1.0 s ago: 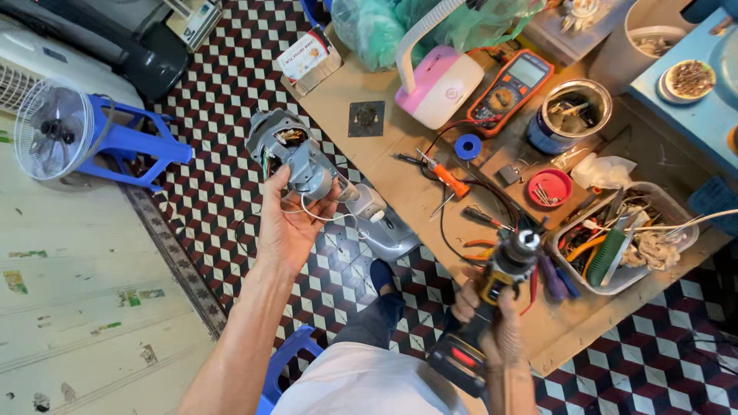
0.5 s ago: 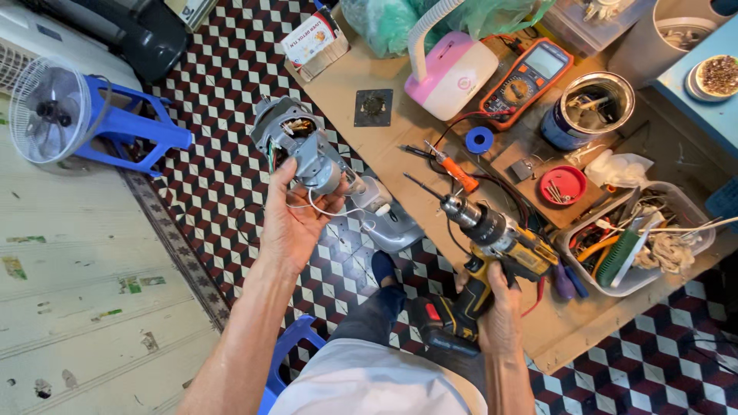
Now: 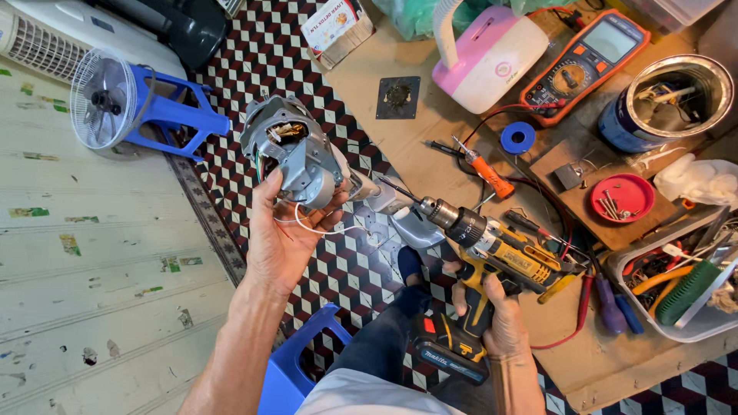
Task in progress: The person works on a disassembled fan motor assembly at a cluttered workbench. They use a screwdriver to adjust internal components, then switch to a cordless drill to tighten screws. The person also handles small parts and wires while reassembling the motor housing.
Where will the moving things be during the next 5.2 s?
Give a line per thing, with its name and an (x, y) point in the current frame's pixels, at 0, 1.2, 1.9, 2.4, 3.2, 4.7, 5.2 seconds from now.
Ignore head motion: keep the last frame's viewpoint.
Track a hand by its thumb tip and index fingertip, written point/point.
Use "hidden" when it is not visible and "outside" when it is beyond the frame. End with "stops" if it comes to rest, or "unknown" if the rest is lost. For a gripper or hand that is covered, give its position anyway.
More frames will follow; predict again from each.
grey fan motor assembly on stand: (293, 154) (291, 158) (290, 158) (288, 157) (286, 157) (278, 168) (274, 167)
yellow and black cordless drill: (494, 258) (429, 250) (430, 250) (419, 239) (421, 232) (414, 239) (414, 239)
left hand: (272, 175)/(321, 172) (268, 180)/(315, 174) (268, 180)/(313, 173) (265, 178)/(325, 180) (264, 176)/(327, 179) (261, 187)/(310, 180) (257, 187)/(310, 182)
right hand: (495, 277)/(470, 253) (440, 267)/(412, 258) (438, 267)/(409, 259) (428, 254)/(399, 251) (429, 248)/(398, 240) (416, 258)/(393, 247) (412, 259)/(392, 250)

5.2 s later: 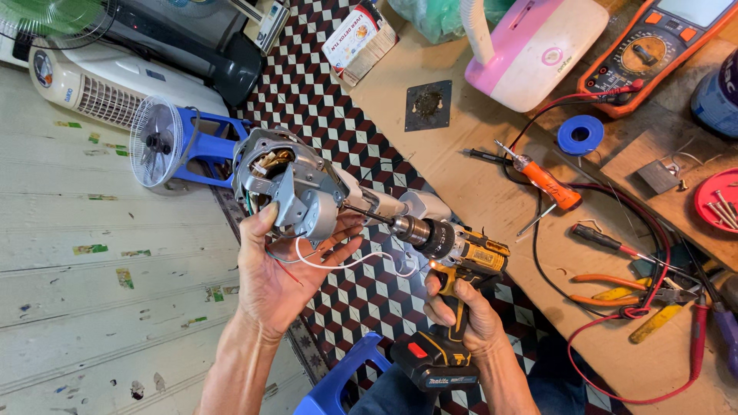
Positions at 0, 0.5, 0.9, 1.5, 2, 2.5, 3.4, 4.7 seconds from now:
grey fan motor assembly on stand: (286, 182) (286, 181) (285, 175) (286, 170) (285, 171) (304, 186) (291, 187) (462, 57)
yellow and black cordless drill: (462, 259) (462, 251) (463, 243) (451, 230) (460, 235) outside outside hidden
left hand: (264, 207)/(331, 197) (266, 205)/(333, 194) (267, 201)/(322, 184) (270, 207)/(332, 194) (270, 209)/(327, 191) (318, 205)/(366, 188) (292, 219)/(313, 193) (458, 216)/(470, 197)
right hand: (462, 284)/(436, 274) (466, 280)/(436, 268) (468, 275)/(439, 260) (461, 263)/(434, 261) (465, 268)/(435, 265) outside outside (564, 150)/(573, 124)

